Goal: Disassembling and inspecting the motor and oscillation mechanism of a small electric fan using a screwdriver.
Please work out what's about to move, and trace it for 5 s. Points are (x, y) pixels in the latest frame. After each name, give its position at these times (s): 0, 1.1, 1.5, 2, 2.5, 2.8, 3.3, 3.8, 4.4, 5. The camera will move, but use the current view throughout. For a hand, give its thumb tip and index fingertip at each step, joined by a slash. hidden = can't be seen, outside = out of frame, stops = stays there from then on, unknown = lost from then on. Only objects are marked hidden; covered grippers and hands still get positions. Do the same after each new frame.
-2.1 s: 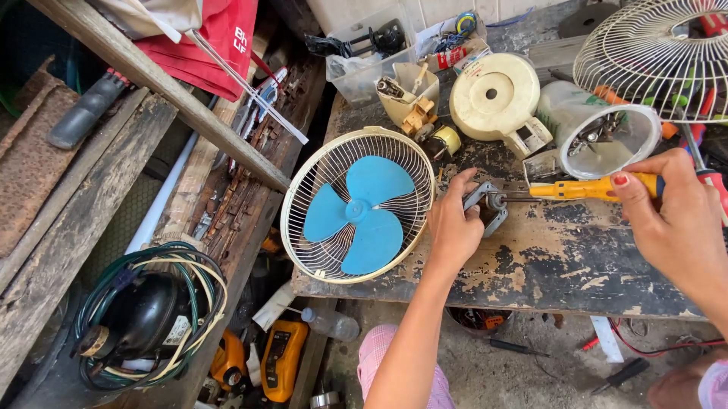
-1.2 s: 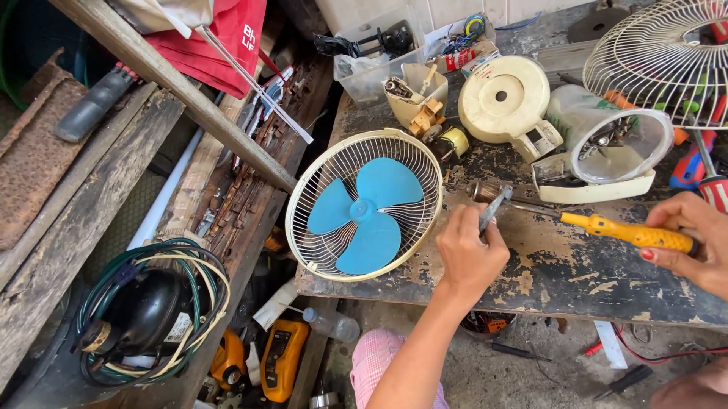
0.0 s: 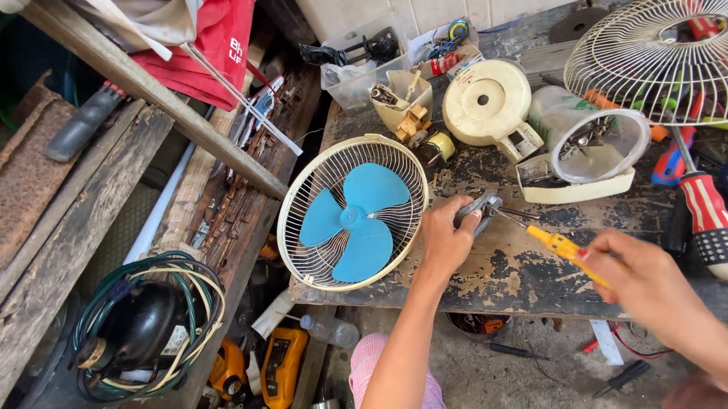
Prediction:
yellow-handled screwdriver: (561, 247) (551, 247) (585, 230) (568, 237) (561, 239) (555, 243) (551, 249) stops
right hand: (587, 259)/(590, 277) (575, 257)/(577, 276) (611, 248)/(615, 253) (597, 254)/(606, 253) (591, 255)/(603, 252) (577, 254)/(601, 256) (577, 268)/(596, 264) (578, 266)/(591, 256) (577, 271)/(593, 259) (572, 262)/(577, 278)

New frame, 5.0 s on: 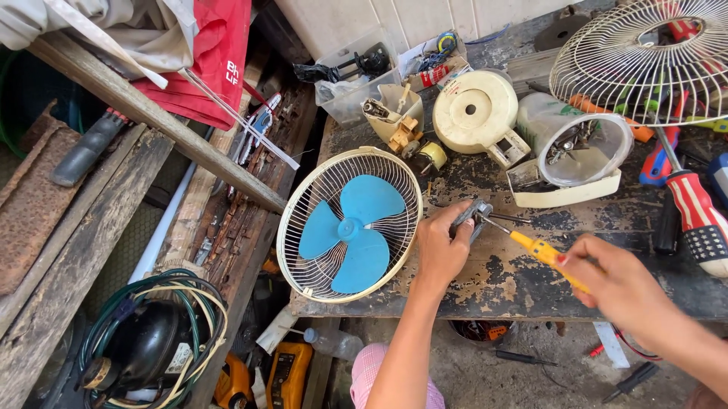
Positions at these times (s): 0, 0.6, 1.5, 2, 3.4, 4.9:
yellow-handled screwdriver: (541, 251) (551, 251) (552, 244) (549, 250) (550, 249) (592, 271)
right hand: (563, 263)/(569, 279) (576, 251)/(575, 271) (582, 272)/(580, 245) (572, 271)/(571, 242) (565, 269)/(562, 239) (588, 248)/(559, 243)

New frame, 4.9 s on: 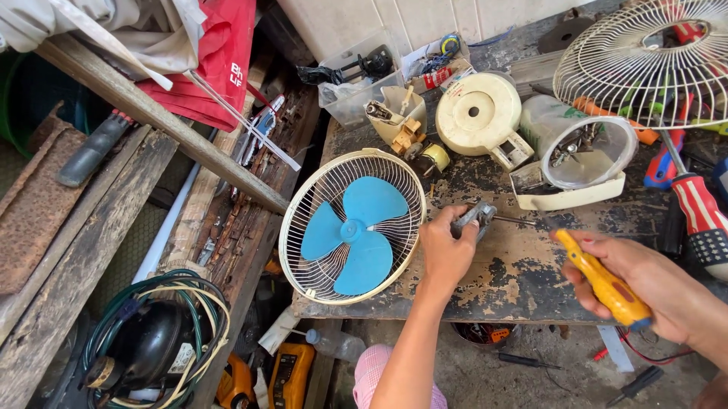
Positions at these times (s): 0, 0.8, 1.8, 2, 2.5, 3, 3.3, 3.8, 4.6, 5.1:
yellow-handled screwdriver: (593, 272) (537, 255) (547, 244) (547, 246) (544, 238) (543, 262) (545, 254) (546, 246) stops
right hand: (589, 248)/(560, 243) (548, 278)/(524, 238) (562, 262)/(547, 236) (557, 257)/(552, 227) (567, 249)/(557, 230) (547, 283)/(533, 258) (553, 254)/(536, 242) (552, 257)/(544, 244) (561, 257)/(556, 247) (561, 252)/(556, 243)

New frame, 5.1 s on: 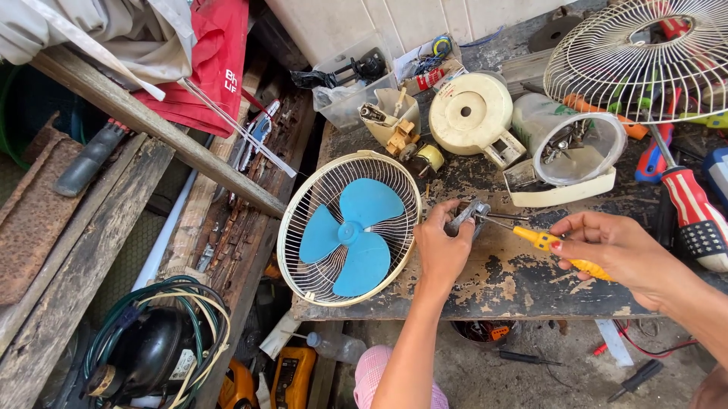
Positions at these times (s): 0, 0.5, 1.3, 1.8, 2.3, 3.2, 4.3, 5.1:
yellow-handled screwdriver: (545, 241) (547, 239) (550, 240) (554, 237) (545, 217) hidden hidden hidden
left hand: (466, 221)/(453, 199) (469, 222)/(456, 203) (470, 223)/(460, 204) (469, 223)/(461, 201) (471, 220)/(458, 197) (481, 223)/(472, 204) stops
right hand: (558, 249)/(552, 240) (563, 240)/(554, 234) (565, 240)/(555, 236) (574, 252)/(570, 227) (556, 234)/(554, 215) (501, 212)/(499, 213) (493, 227)/(494, 229) (494, 219)/(496, 232)

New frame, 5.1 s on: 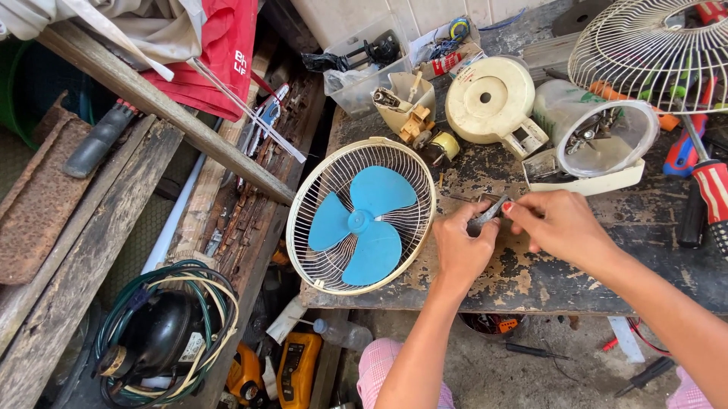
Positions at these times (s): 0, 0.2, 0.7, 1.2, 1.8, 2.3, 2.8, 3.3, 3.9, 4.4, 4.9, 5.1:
grey metal motor bracket with shaft: (488, 215) (488, 214) (490, 214) (490, 214) (489, 212) (490, 211) (492, 208) (498, 207) (505, 218) stops
left hand: (489, 221)/(487, 200) (492, 221)/(489, 203) (492, 222)/(491, 204) (491, 222)/(492, 205) (490, 221)/(490, 204) (489, 220)/(488, 203) (486, 210)/(484, 199) (482, 206)/(484, 197) (487, 212)/(491, 206) (484, 212)/(488, 208) stops
right hand: (512, 213)/(513, 227) (511, 226)/(510, 219) (513, 224)/(515, 227) (514, 218)/(518, 235) (513, 224)/(518, 222) (520, 222)/(524, 213) (534, 209)/(537, 201) (548, 200)/(551, 188) (539, 206)/(540, 195) (548, 205)/(541, 188) (540, 203)/(532, 188) (538, 206)/(530, 191)

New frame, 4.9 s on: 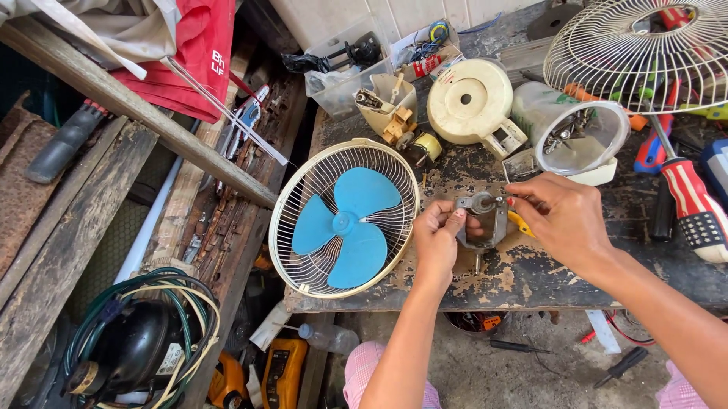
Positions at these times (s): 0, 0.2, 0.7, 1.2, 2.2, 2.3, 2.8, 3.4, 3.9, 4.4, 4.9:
right hand: (519, 202)/(511, 188) (518, 205)/(510, 191) (519, 206)/(509, 192) (519, 217)/(508, 203) (517, 213)/(513, 201) stops

